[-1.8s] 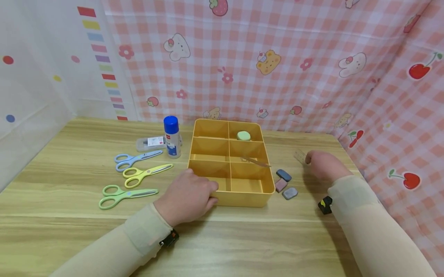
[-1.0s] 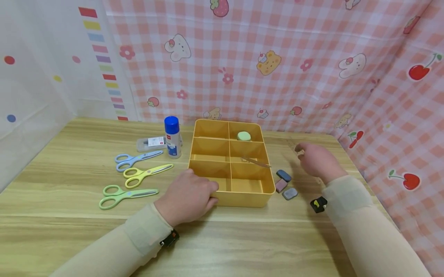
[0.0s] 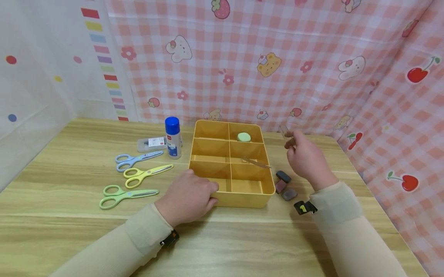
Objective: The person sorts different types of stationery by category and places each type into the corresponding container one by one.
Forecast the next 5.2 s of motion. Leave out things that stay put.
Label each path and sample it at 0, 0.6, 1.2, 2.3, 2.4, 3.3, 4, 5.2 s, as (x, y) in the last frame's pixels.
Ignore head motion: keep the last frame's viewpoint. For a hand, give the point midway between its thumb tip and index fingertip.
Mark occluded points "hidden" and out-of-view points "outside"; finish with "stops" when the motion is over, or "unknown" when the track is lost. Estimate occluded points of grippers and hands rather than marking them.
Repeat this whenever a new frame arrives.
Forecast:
clear plastic ruler: (286, 135) (276, 136) (267, 136) (245, 156) (245, 156) (242, 159) stops
right hand: (284, 141) (273, 142) (266, 142) (247, 153) (247, 153) (243, 156) stops

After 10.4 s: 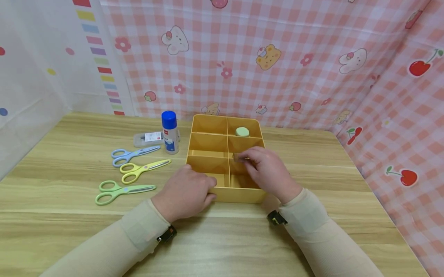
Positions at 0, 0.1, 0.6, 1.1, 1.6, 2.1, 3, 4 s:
right hand: (238, 159) (238, 159) (237, 159) (238, 158) (244, 155) (250, 155) (258, 143) (272, 181)

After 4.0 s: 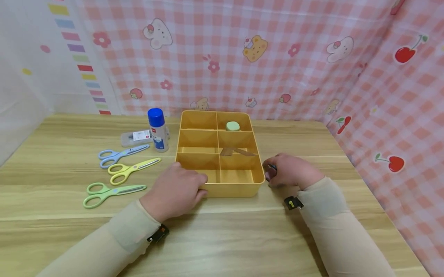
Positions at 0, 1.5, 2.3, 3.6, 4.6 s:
pink eraser: (268, 176) (269, 170) (271, 136) (230, 177) hidden
right hand: (264, 174) (272, 170) (268, 137) (228, 177) (248, 169)

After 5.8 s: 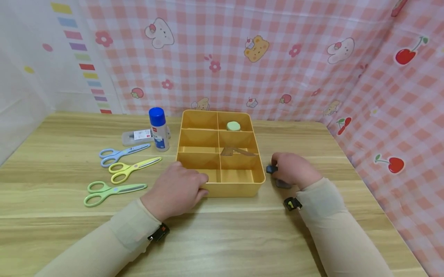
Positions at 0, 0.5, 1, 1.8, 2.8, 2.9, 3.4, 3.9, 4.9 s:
dark blue eraser: (271, 169) (269, 156) (263, 155) (245, 170) (244, 179) (245, 178) (247, 179) (241, 176) (241, 176)
right hand: (270, 170) (268, 160) (263, 159) (245, 173) (245, 177) (245, 178) (245, 178) (260, 169) (277, 173)

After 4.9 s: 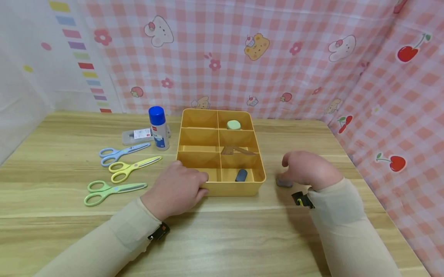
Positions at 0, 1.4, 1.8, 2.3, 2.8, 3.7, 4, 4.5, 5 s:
light gray eraser: (284, 182) (276, 177) (275, 164) (268, 166) (268, 166) (265, 167) (262, 168) (256, 170) (253, 171)
right hand: (278, 172) (277, 177) (272, 168) (267, 169) (266, 170) (262, 170) (260, 170) (254, 172) (251, 174)

